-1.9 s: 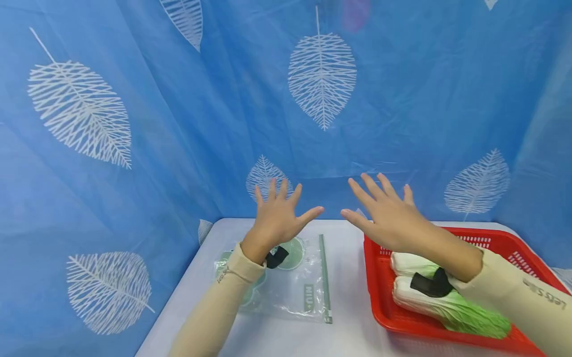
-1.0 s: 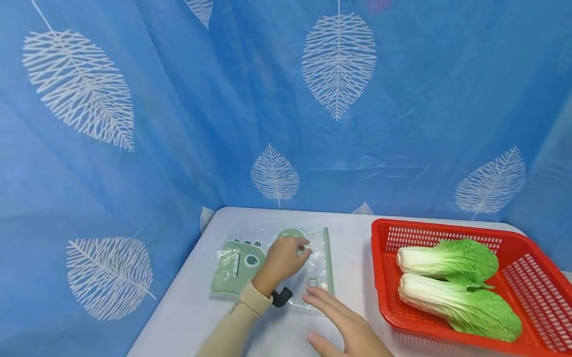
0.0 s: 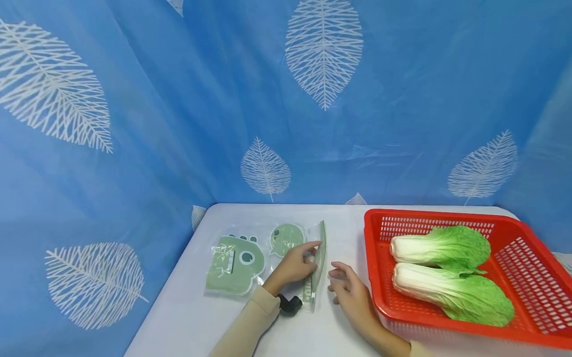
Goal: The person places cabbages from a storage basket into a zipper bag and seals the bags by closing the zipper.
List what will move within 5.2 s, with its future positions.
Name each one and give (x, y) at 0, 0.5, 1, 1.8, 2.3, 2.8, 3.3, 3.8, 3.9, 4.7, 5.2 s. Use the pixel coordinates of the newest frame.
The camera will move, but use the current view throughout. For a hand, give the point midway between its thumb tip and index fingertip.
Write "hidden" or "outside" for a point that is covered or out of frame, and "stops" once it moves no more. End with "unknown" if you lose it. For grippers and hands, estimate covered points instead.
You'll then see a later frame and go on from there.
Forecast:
left hand: (321, 256) (323, 261) (313, 257) (298, 237) (298, 238) (302, 240) (305, 241) (302, 240) stops
right hand: (332, 274) (326, 254) (329, 259) (329, 258) (329, 259) (330, 258) (329, 256) (325, 295) (334, 299) (421, 262) (429, 271)

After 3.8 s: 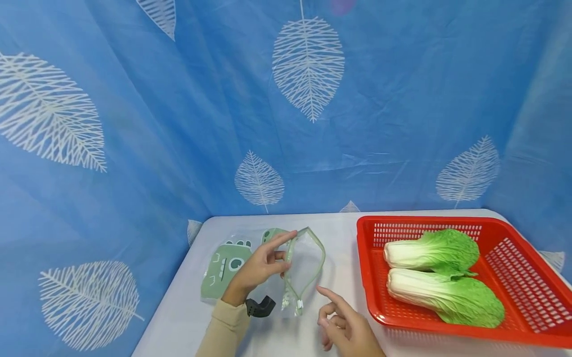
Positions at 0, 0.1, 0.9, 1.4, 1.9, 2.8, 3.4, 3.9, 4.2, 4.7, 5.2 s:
napa cabbage: (446, 297) (446, 297) (446, 297) (446, 297) (446, 298) (440, 285) (408, 267) (334, 249) (323, 259) (322, 268) (319, 290)
left hand: (296, 249) (296, 249) (292, 249) (293, 250) (293, 250) (295, 251) (294, 251) (290, 248) (281, 242) (278, 240) (287, 246)
right hand: (319, 303) (328, 305) (413, 265) (421, 274) (423, 283) (418, 269) (388, 248) (324, 232) (313, 242) (310, 253) (303, 278)

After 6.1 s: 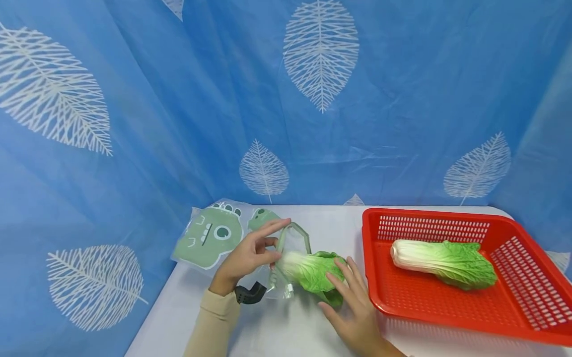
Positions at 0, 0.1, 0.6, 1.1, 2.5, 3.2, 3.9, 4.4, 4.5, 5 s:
clear zipper bag with green dinosaur print: (243, 246) (243, 246) (243, 246) (239, 244) (249, 244) (264, 252) (264, 254) (275, 250) (275, 250) (275, 235)
napa cabbage: (310, 271) (309, 273) (310, 272) (305, 281) (299, 286) (296, 270) (291, 258) (288, 255) (287, 254) (286, 232)
left hand: (287, 239) (287, 239) (288, 240) (289, 241) (288, 243) (287, 239) (276, 227) (262, 222) (262, 221) (255, 197)
right hand: (326, 290) (323, 283) (334, 266) (319, 276) (316, 277) (311, 258) (311, 251) (316, 250) (315, 250) (308, 208)

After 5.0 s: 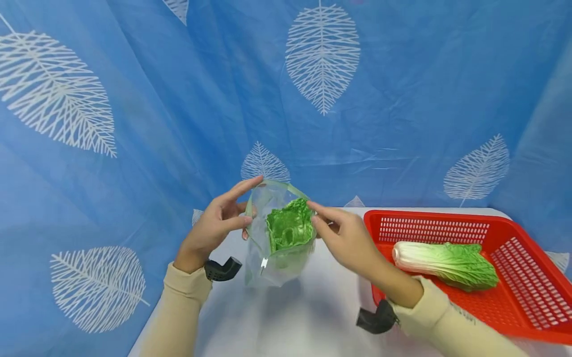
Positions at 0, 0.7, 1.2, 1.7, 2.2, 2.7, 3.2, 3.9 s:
clear zipper bag with green dinosaur print: (279, 236) (299, 207) (283, 210) (227, 228) (274, 240) (279, 252) stops
napa cabbage: (290, 233) (300, 235) (286, 236) (219, 246) (261, 239) (266, 251) stops
left hand: (258, 198) (264, 176) (244, 177) (216, 203) (286, 224) (307, 232) stops
right hand: (311, 209) (326, 137) (309, 148) (271, 197) (326, 223) (347, 230) (403, 244) (422, 255)

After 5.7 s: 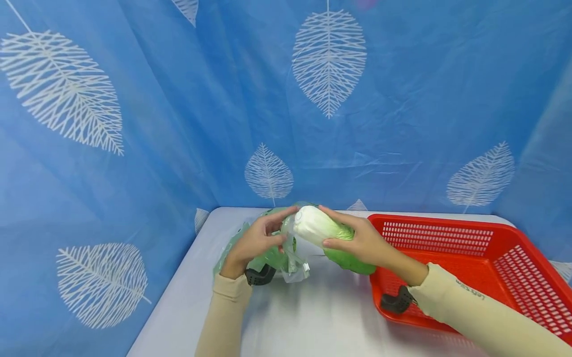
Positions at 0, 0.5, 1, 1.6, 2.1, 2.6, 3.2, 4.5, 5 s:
clear zipper bag with green dinosaur print: (268, 246) (267, 246) (267, 246) (264, 246) (264, 245) (262, 237) (293, 212) (297, 190) (294, 183)
napa cabbage: (259, 249) (258, 250) (259, 249) (255, 249) (255, 249) (248, 252) hidden (302, 225) (300, 221)
napa cabbage: (334, 239) (331, 261) (326, 267) (321, 255) (315, 248) (307, 231) (299, 191) (298, 179) (294, 181)
left hand: (294, 221) (298, 224) (300, 225) (295, 224) (299, 222) (278, 200) (274, 180) (265, 143) (260, 138)
right hand: (323, 225) (317, 248) (321, 257) (316, 251) (304, 247) (337, 209) (342, 192) (327, 135) (318, 125)

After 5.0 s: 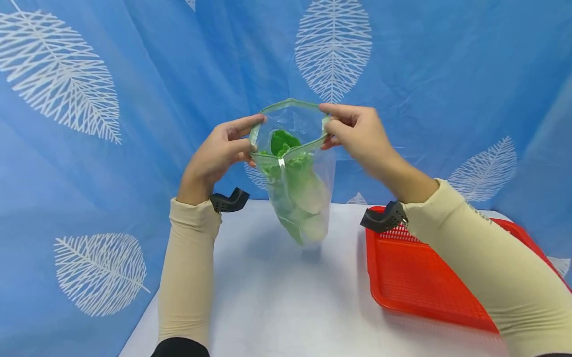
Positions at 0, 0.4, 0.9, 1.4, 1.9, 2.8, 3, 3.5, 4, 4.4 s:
clear zipper bag with green dinosaur print: (296, 177) (285, 181) (237, 176) (252, 225) (274, 246) (280, 251) stops
napa cabbage: (301, 215) (283, 216) (249, 217) hidden hidden hidden hidden hidden hidden hidden
napa cabbage: (296, 175) (284, 181) (239, 184) (257, 229) (287, 257) (294, 261) stops
left hand: (261, 130) (263, 129) (227, 121) (279, 191) (334, 235) (308, 282) (310, 292) (322, 292) (322, 295) (322, 299)
right hand: (322, 116) (300, 128) (246, 135) (288, 205) (335, 248) (337, 282) (331, 287) (325, 291) (323, 294) (324, 283)

